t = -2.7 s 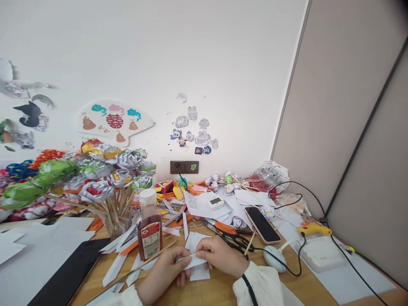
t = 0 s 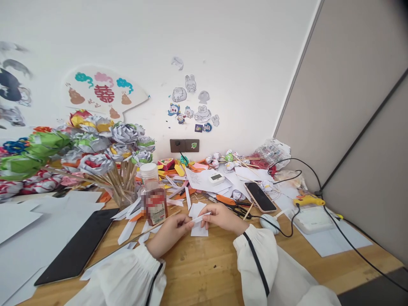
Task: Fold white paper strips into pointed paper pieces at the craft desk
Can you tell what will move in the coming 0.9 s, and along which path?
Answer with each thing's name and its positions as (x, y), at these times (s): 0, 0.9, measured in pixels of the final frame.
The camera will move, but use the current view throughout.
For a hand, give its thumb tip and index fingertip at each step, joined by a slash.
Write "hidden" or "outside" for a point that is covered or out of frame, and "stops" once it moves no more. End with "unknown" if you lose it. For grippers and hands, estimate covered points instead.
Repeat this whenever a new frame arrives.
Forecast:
right hand: (200, 219)/(198, 221) (207, 215)/(206, 212)

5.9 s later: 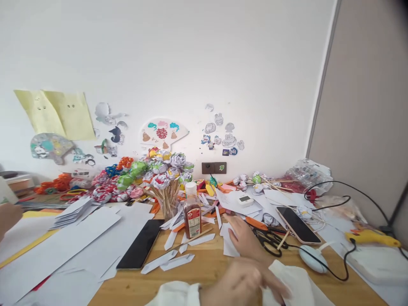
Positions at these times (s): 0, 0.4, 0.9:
wide pointed white paper strip: hidden (231, 237) (220, 226)
left hand: (247, 256)/(277, 288) (220, 226)/(223, 244) (220, 227)/(226, 235)
right hand: (232, 230)/(222, 216) (232, 254)/(226, 239) (227, 238)/(217, 235)

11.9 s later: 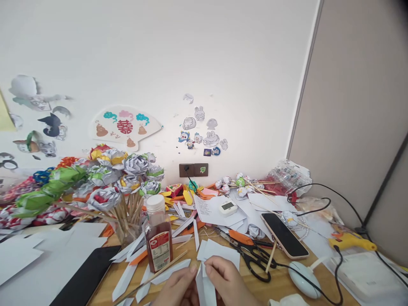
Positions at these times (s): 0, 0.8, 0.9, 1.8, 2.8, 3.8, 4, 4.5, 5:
left hand: (200, 263)/(204, 285) (203, 269)/(201, 286) (203, 269)/(201, 285) (204, 272)/(207, 284) (203, 270)/(205, 284) (205, 275)/(202, 288) (204, 275)/(201, 288) (205, 277)/(202, 291) (207, 282)/(205, 293)
right hand: (205, 265)/(206, 279) (203, 271)/(202, 280) (203, 270)/(201, 278) (204, 268)/(201, 271) (202, 271)/(201, 273) (203, 274)/(201, 274) (201, 274)/(202, 274) (200, 274)/(202, 274) (200, 276)/(204, 278)

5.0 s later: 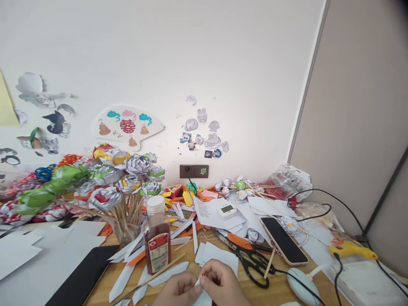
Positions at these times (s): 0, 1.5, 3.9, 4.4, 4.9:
wide pointed white paper strip: (202, 296) outside hidden hidden (198, 290)

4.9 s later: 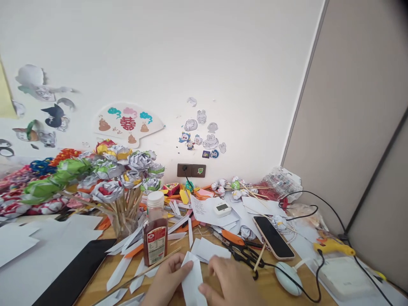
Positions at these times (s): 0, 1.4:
wide pointed white paper strip: (193, 280) (201, 267)
left hand: (196, 260)/(189, 269) (201, 274)/(196, 281)

